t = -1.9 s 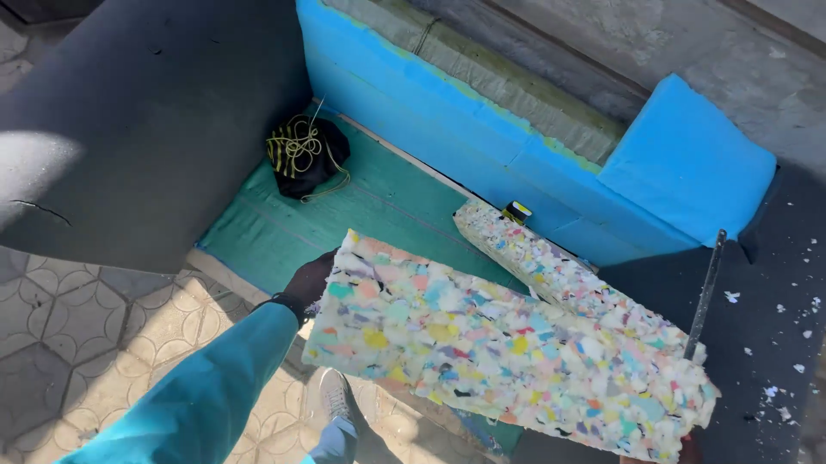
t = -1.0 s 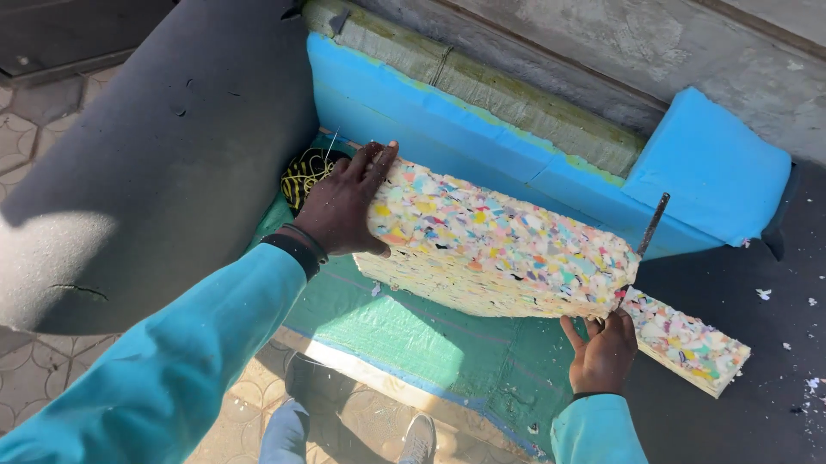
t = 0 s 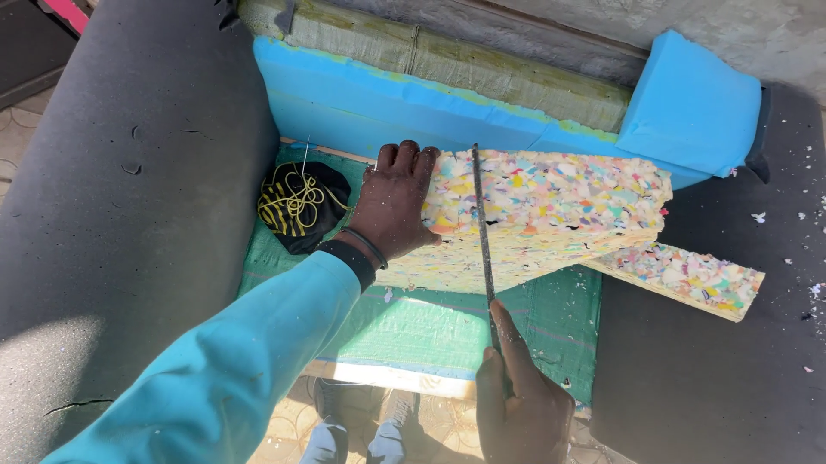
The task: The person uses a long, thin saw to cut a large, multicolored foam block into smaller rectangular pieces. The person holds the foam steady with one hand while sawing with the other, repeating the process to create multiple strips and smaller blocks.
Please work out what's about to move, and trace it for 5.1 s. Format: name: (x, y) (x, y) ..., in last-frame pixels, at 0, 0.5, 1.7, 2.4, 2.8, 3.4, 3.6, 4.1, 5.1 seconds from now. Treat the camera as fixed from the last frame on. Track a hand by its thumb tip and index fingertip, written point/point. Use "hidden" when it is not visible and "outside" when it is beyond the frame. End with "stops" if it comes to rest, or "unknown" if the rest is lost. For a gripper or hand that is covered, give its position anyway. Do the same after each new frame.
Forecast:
large multicolored foam block: (529, 213) (531, 222) (553, 225) (536, 209) (538, 212) (543, 219) (543, 214) (533, 223) (541, 209)
long thin saw blade: (484, 232) (473, 242) (455, 158) (454, 178) (458, 272) (456, 163) (455, 243) (447, 253) (439, 273)
left hand: (438, 243)/(433, 156) (437, 246)/(440, 154) (442, 250)/(446, 166) (441, 235)/(436, 149) (469, 211)/(446, 139) (467, 208)/(436, 161) (468, 201)/(435, 161) (464, 205)/(422, 159) (470, 196)/(416, 150)
right hand: (494, 354)/(498, 305) (484, 352)/(485, 297) (474, 233)/(469, 197) (457, 293)/(457, 259) (455, 361)/(466, 333) (452, 267)/(454, 282) (449, 339)/(444, 348) (446, 326)/(445, 335) (440, 342)/(438, 349)

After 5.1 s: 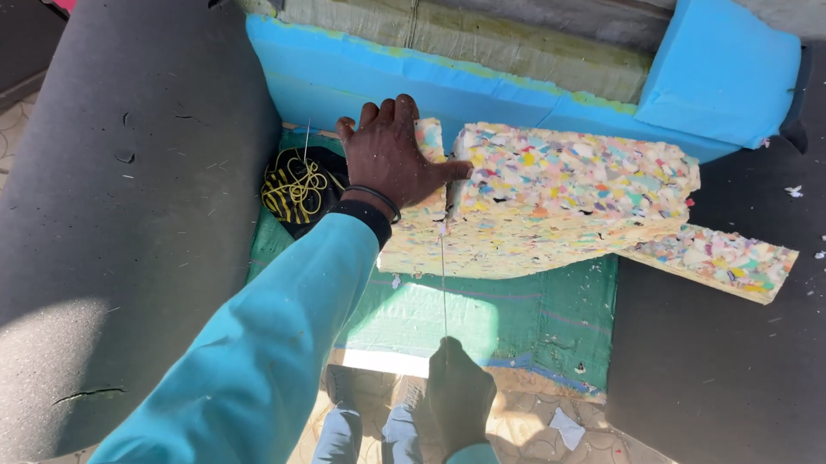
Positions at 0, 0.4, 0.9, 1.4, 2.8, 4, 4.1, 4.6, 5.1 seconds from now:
large multicolored foam block: (549, 193) (539, 189) (550, 189) (548, 191) (557, 198) (548, 173) (551, 171) (566, 182) (554, 182)
long thin saw blade: (443, 264) (442, 268) (442, 233) (436, 240) (437, 264) (430, 296) (426, 287) (433, 238) (432, 243)
multicolored foam strip: hidden hidden hidden hidden hidden (352, 159) (344, 153) (345, 170) (329, 176)
left hand: (471, 182)/(414, 133) (440, 155)/(453, 152) (439, 167)/(457, 165) (433, 173)/(464, 156) (457, 207)/(444, 175) (435, 185)/(429, 166) (433, 179)/(435, 151) (453, 199)/(451, 182) (459, 206)/(435, 183)
right hand: (444, 335)/(443, 343) (447, 351)/(443, 335) (440, 274)/(442, 284) (431, 283)/(435, 288) (435, 315)/(437, 325) (431, 351)/(428, 354) (429, 354)/(426, 364) (425, 264)/(430, 272) (426, 266)/(431, 275)

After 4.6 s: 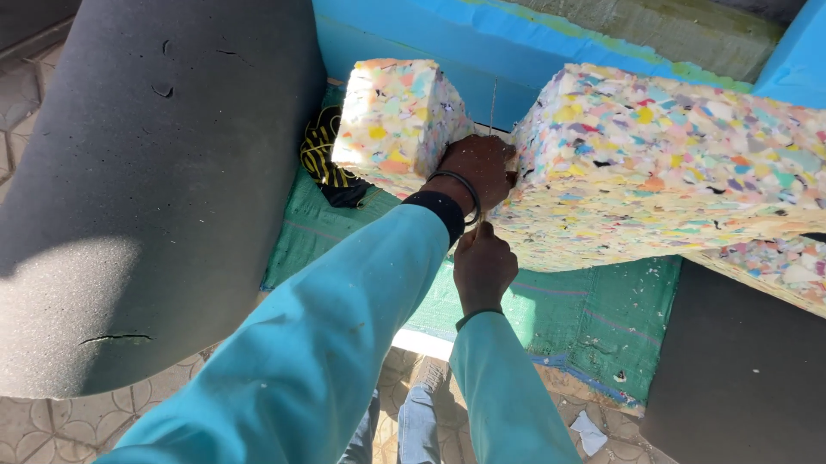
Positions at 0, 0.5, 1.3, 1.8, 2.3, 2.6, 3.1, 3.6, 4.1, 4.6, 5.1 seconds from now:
large multicolored foam block: (658, 161) (648, 158) (648, 153) (648, 166) (643, 192) (633, 175) (625, 179) (615, 188) (624, 190) (601, 187) (591, 195)
long thin saw blade: (483, 213) (481, 219) (466, 287) (469, 286) (465, 278) (465, 261) (468, 263) (466, 268) (460, 293) (463, 288) (454, 299)
multicolored foam strip: (394, 126) (377, 130) (353, 142) (349, 139) (360, 143) (346, 154) (344, 157) (336, 156) (347, 135) (334, 143) (325, 148)
left hand: (514, 170)/(513, 151) (524, 177)/(496, 149) (525, 183)/(459, 175) (524, 192)/(456, 179) (520, 173)/(489, 193) (522, 175)/(480, 214) (524, 179)/(475, 219) (521, 183)/(474, 225) (502, 188)/(494, 201) (510, 188)/(469, 225) (507, 194)/(466, 217)
right hand: (471, 241)/(474, 250) (471, 244)/(475, 254) (463, 295)/(463, 300) (463, 334)/(463, 341) (461, 326)/(459, 328) (461, 293)/(464, 299) (464, 296)/(465, 303) (459, 300)/(462, 305) (451, 351)/(453, 353) (459, 341)/(457, 343) (448, 320)/(453, 326)

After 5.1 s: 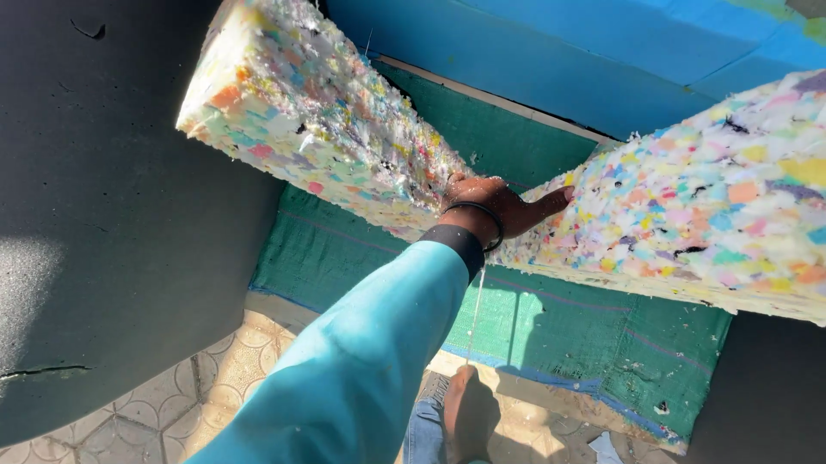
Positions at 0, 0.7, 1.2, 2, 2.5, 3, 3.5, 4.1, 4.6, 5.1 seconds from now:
large multicolored foam block: (697, 206) (679, 194) (669, 220) (662, 223) (650, 215) (655, 230) (659, 241) (626, 222) (620, 228) (614, 228)
long thin saw blade: (475, 313) (475, 307) (484, 257) (474, 297) (475, 295) (470, 312) (466, 317) (481, 262) (495, 274) (488, 285)
multicolored foam strip: (323, 122) (325, 116) (302, 135) (296, 129) (292, 129) (319, 119) (347, 117) (382, 129) stops
left hand: (573, 198)/(503, 222) (552, 192)/(527, 209) (554, 207)/(504, 217) (555, 211)/(515, 206) (555, 205)/(526, 211) (545, 220)/(505, 228) (534, 280)/(533, 194) (534, 271)/(531, 207) (539, 273)/(537, 206) (541, 269)/(537, 207)
right hand: (467, 339)/(472, 345) (462, 364)/(467, 368) (475, 271)/(475, 281) (462, 323)/(463, 333) (465, 322)/(465, 333) (458, 364)/(463, 365) (458, 360)/(465, 365) (469, 277)/(473, 286) (478, 289)/(476, 297) (477, 281)/(478, 288)

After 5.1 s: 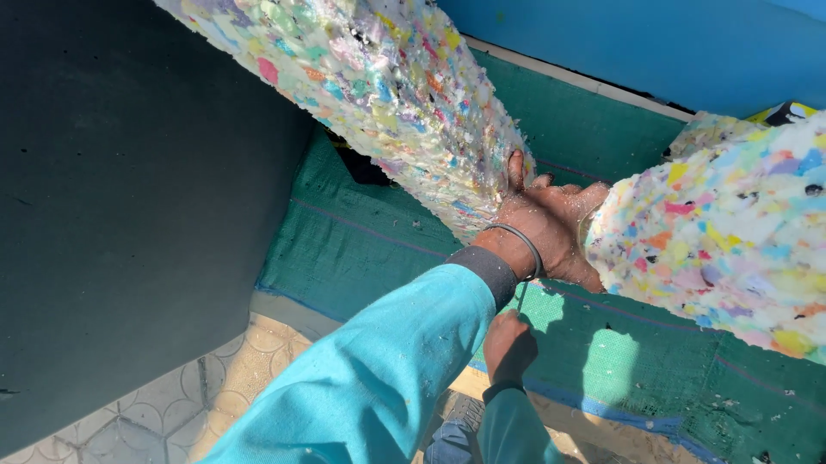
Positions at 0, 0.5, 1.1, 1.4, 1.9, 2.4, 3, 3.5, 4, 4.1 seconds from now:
large multicolored foam block: (723, 232) (736, 211) (770, 214) (733, 229) (749, 197) hidden outside outside outside outside
long thin saw blade: (523, 294) (508, 302) (499, 330) (518, 278) (500, 345) outside hidden hidden outside hidden
multicolored foam strip: (394, 103) (415, 97) (395, 97) (399, 106) (417, 106) outside stops
left hand: (609, 286)/(601, 202) (596, 290)/(600, 191) (590, 282)/(598, 190) (593, 286)/(590, 211) (597, 286)/(585, 208) outside outside outside outside outside
right hand: (510, 289)/(511, 297) (490, 344)/(489, 354) (483, 378)/(485, 381) (503, 296)/(505, 290) outside outside unknown

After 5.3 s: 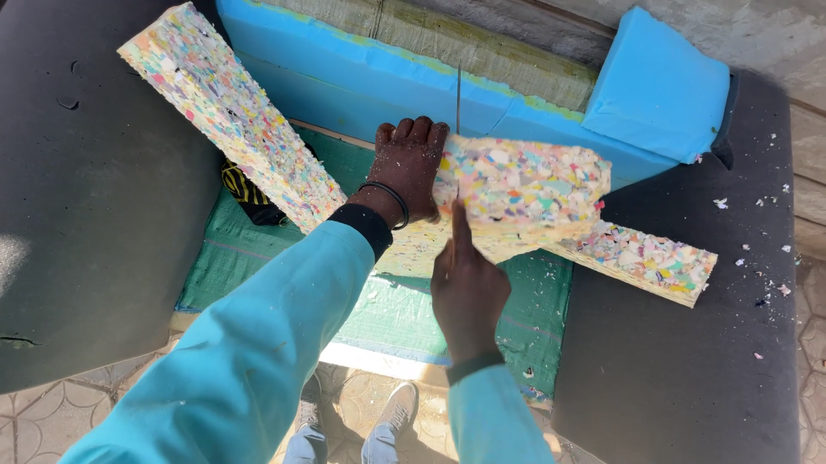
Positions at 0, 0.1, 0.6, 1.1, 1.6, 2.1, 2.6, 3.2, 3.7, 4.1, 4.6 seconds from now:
long thin saw blade: (458, 135) (463, 181) (449, 232) (449, 170) (448, 194) (450, 186) (441, 178) (429, 252) (442, 185) (436, 244) (432, 242)
left hand: (429, 218)/(441, 135) (435, 220)/(448, 131) (461, 205)/(435, 150) (463, 204)/(430, 148) (467, 213)/(432, 162) (470, 201)/(431, 149) (473, 196)/(421, 149) (420, 175)/(452, 151) (450, 172)/(456, 161) (444, 166)/(444, 160) (453, 164)/(426, 165)
right hand: (452, 245)/(459, 203) (450, 300)/(459, 261) (442, 335)/(438, 321) (440, 266)/(437, 263) (447, 291)/(444, 295) (443, 273)/(444, 276) (446, 263)/(446, 264) (435, 307)/(432, 301) (439, 260)/(439, 271) (432, 297)/(430, 306) (428, 294)/(425, 301)

